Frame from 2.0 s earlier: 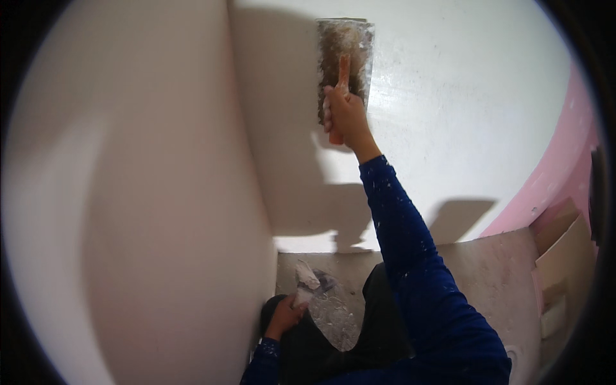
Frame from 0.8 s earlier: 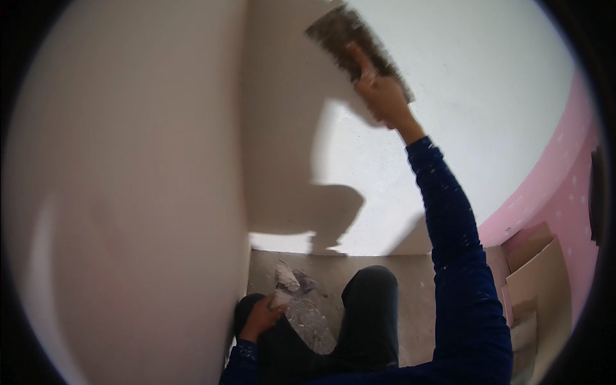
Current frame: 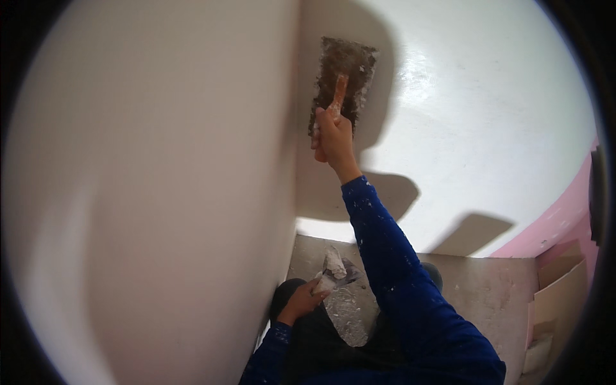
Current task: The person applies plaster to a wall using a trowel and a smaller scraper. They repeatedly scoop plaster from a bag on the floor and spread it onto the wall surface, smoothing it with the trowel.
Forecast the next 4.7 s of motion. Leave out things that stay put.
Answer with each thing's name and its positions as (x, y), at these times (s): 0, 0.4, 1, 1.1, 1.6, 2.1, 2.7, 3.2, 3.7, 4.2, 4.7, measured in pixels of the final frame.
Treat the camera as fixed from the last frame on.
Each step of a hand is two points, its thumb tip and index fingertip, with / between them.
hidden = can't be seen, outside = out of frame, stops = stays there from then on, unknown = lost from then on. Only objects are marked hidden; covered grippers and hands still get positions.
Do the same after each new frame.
rectangular trowel with orange handle: (342, 85) (330, 77) (422, 103) (433, 117) (335, 58) (376, 70) (358, 80) (484, 140) (360, 100) (396, 116) (416, 102)
metal scraper with pale handle: (333, 271) (334, 273) (333, 273) (333, 272) (336, 271) (336, 273) (331, 275) (326, 276) (340, 275) (349, 276) (354, 278)
left hand: (328, 293)/(319, 279) (331, 293)/(322, 281) (328, 295)/(318, 281) (329, 294)/(320, 283) (331, 293)/(322, 279) (331, 294)/(322, 280) (326, 295)/(317, 284) (323, 296)/(315, 286) (334, 296)/(324, 286) (345, 296)/(335, 285) (353, 300)/(341, 289)
right hand: (319, 109)/(319, 125) (304, 98)/(306, 111) (404, 117)/(399, 128) (409, 123)/(404, 134) (311, 81)/(311, 98) (351, 85)/(346, 103) (328, 94)/(326, 109) (475, 143)/(469, 151) (339, 121)/(339, 134) (369, 142)/(368, 158) (384, 115)/(382, 130)

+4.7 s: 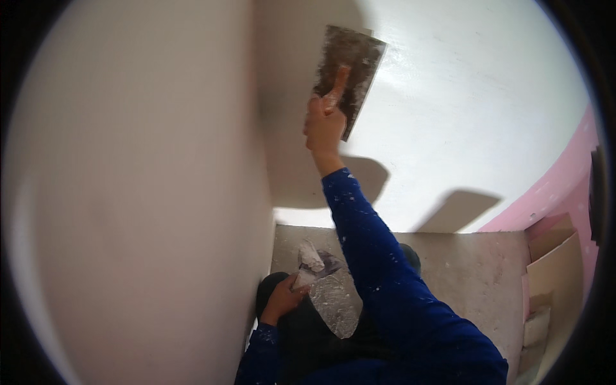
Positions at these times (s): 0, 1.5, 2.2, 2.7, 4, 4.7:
rectangular trowel with orange handle: (346, 77) (336, 95) (335, 95) (435, 93) (433, 220) (483, 200)
metal scraper with pale handle: (310, 266) (337, 268) (348, 270) (350, 271) (402, 259) (383, 263)
left hand: (309, 288)/(299, 277) (338, 289)/(326, 275) (352, 287)/(338, 275) (349, 291)/(341, 283) (394, 286)/(382, 266) (383, 288)/(368, 274)
right hand: (311, 96)/(311, 112) (315, 121)/(317, 136) (308, 120)/(311, 134) (411, 110)/(407, 123) (435, 262)/(438, 269) (456, 239)/(452, 248)

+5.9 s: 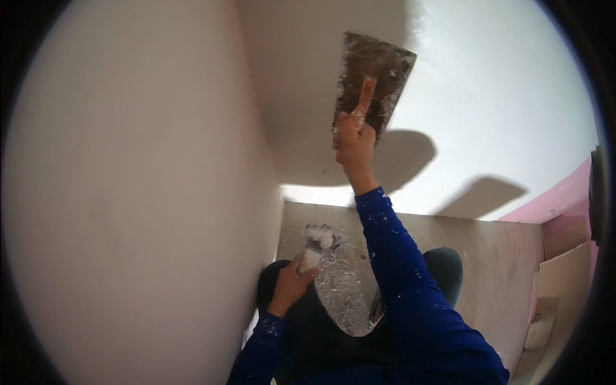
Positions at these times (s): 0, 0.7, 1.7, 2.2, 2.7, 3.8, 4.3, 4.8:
rectangular trowel with orange handle: (371, 86) (518, 144) (438, 125) (468, 136) hidden (271, 127) (267, 127) (284, 129)
metal scraper with pale handle: (318, 244) (304, 251) (307, 242) (328, 208) hidden (258, 148) (268, 140) (282, 150)
left hand: (317, 271)/(305, 254) (303, 275)/(300, 270) (307, 267)/(304, 260) (331, 245)/(317, 230) (422, 176)/(411, 168) (242, 169)/(248, 170) (256, 162)/(261, 159) (267, 171)/(270, 169)
right hand: (343, 116)/(336, 129) (508, 156)/(498, 157) (416, 145)/(412, 153) (453, 156)/(450, 160) (477, 163)/(469, 163) (259, 147)/(261, 151) (258, 146)/(257, 153) (270, 143)/(270, 145)

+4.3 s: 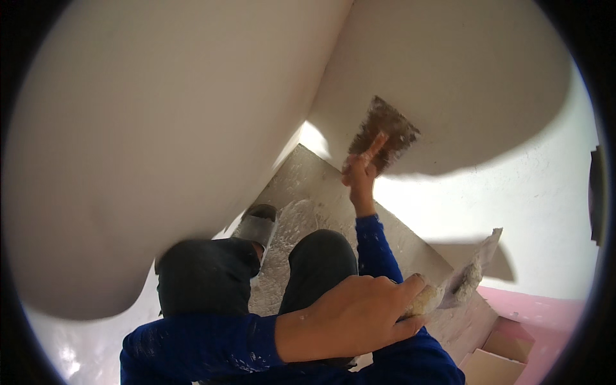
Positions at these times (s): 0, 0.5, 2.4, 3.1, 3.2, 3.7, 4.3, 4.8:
rectangular trowel with orange handle: (382, 138) (397, 150) (527, 180) (490, 64) (490, 66) (525, 101) (535, 156) (542, 114)
metal scraper with pale handle: (456, 283) (453, 294) (510, 335) (524, 330) (520, 326) (523, 333) (529, 338) (533, 337)
left hand: (427, 320)/(417, 284) (428, 335)/(414, 295) (471, 374)/(477, 331) (491, 369)/(497, 326) (490, 367)/(493, 324) (492, 372)/(495, 333) (500, 373)/(503, 336) (506, 372)/(507, 336)
right hand: (356, 157)/(347, 163) (371, 159)/(367, 158) (501, 186)/(491, 195) (455, 73)/(444, 80) (456, 74)/(444, 80) (494, 117)/(477, 121) (503, 146)/(489, 149) (516, 121)/(502, 132)

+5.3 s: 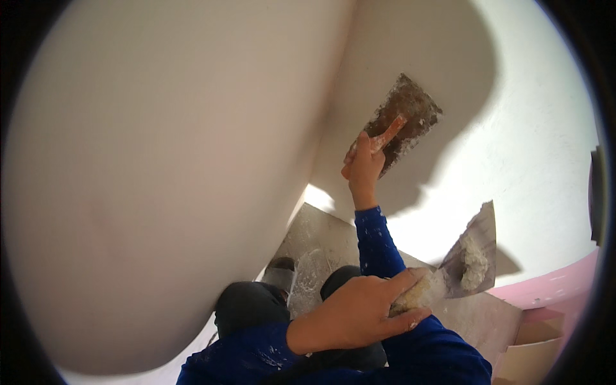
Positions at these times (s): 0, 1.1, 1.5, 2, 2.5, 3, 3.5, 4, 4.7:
rectangular trowel with orange handle: (398, 123) (402, 88) (417, 97) (361, 104) (297, 8) (353, 37) (259, 46) (313, 24) (400, 221)
metal scraper with pale handle: (459, 265) (391, 215) (222, 162) (164, 94) (171, 92) (202, 108) (269, 167) (215, 175) (201, 122)
left hand: (424, 314)/(415, 273) (367, 271)/(364, 244) (196, 186)/(209, 183) (141, 122)/(150, 118) (149, 123)/(159, 120) (158, 148)/(181, 136) (221, 208)/(235, 190) (172, 209)/(187, 192) (169, 156)/(181, 143)
right hand: (360, 127)/(355, 141) (365, 99)/(358, 111) (385, 111)/(378, 118) (332, 122)/(327, 135) (294, 33)/(303, 52) (326, 72)/(327, 93) (231, 70)/(235, 80) (272, 53)/(269, 69) (367, 232)/(354, 233)

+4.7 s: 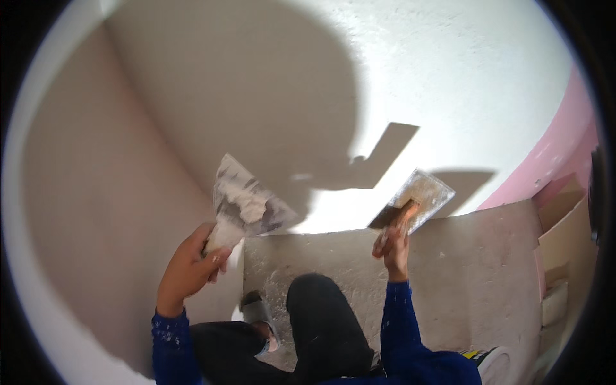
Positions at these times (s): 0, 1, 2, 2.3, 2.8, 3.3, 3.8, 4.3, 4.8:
rectangular trowel with orange handle: (413, 205) (314, 224) (317, 202) (355, 188) (432, 160) (426, 164) (421, 168) (359, 150) (308, 139)
metal scraper with pale handle: (241, 209) (229, 200) (285, 214) (302, 209) (302, 184) (346, 203) (362, 193) (434, 188) (460, 196)
left hand: (231, 251)/(227, 234) (230, 234)/(216, 216) (279, 244)/(268, 215) (282, 249)/(275, 219) (293, 226)/(272, 207) (325, 246)/(325, 214) (345, 238)/(344, 205) (421, 246)/(400, 205) (441, 243)/(425, 210)
right hand: (395, 225)/(384, 231) (287, 239)/(289, 249) (308, 240)/(315, 251) (333, 224)/(334, 239) (409, 206)/(403, 223) (412, 220)/(399, 239) (395, 211)/(390, 225) (346, 211)/(347, 216) (284, 169)/(286, 179)

